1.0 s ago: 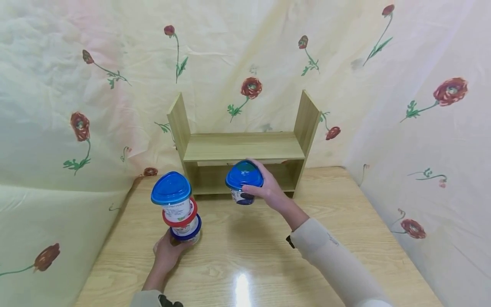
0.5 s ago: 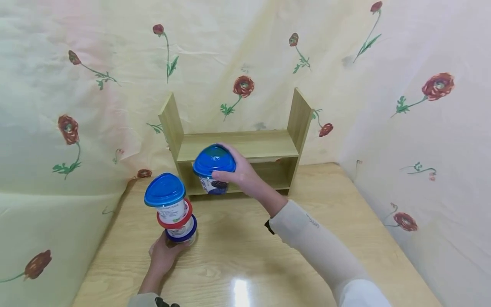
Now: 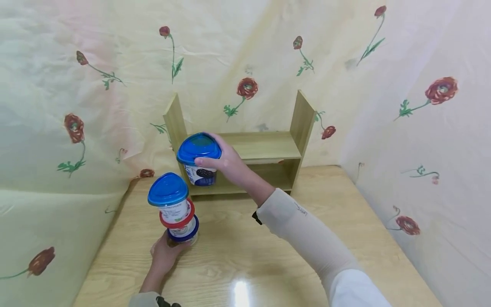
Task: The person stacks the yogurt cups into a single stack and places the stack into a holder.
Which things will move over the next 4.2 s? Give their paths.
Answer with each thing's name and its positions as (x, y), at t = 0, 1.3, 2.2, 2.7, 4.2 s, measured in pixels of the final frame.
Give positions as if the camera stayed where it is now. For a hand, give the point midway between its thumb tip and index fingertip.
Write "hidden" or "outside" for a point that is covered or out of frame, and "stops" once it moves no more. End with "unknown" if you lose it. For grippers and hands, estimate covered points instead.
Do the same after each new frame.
blackberry yogurt cup with blue lid: (199, 159) (158, 166) stops
right hand: (207, 144) (164, 150) (167, 152) (167, 152) (233, 152)

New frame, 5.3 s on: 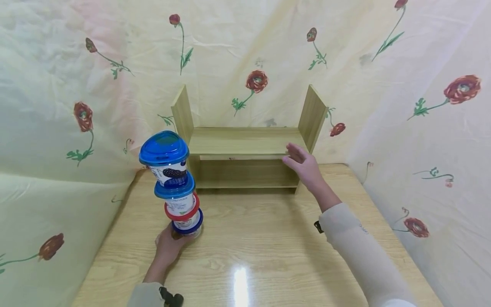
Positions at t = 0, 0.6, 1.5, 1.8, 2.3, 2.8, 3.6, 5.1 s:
blackberry yogurt cup with blue lid: (166, 159) (167, 160) (167, 159) (167, 159) (167, 160) (166, 159) (165, 159) (178, 156)
left hand: (195, 225) (195, 225) (195, 225) (195, 225) (195, 225) (195, 225) (194, 225) (202, 217)
right hand: (295, 150) (318, 148) (315, 142) (314, 143) stops

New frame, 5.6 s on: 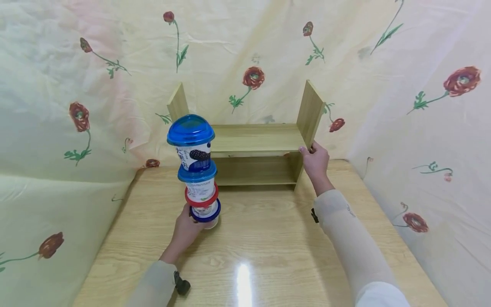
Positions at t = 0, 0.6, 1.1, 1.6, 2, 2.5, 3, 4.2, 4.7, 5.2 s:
blackberry yogurt cup with blue lid: (193, 142) (201, 119) (209, 110) (221, 96) (226, 79) (233, 59) (240, 47) (250, 23) stops
white yogurt cup with light blue lid: (199, 183) (207, 163) (214, 156) (223, 144) (226, 131) (234, 114) (238, 105) (249, 85) (249, 83) (252, 81)
small yogurt cup with red lid: (203, 203) (209, 187) (217, 181) (223, 170) (225, 157) (234, 145) (237, 138) (247, 121) (248, 119) (250, 115)
small yogurt cup with dark blue lid: (206, 217) (213, 204) (220, 199) (225, 189) (226, 178) (235, 169) (238, 163) (248, 146) (248, 143) (250, 139)
left hand: (212, 209) (219, 195) (226, 188) (231, 179) (233, 168) (242, 159) (245, 151) (255, 135) (256, 132) (257, 128)

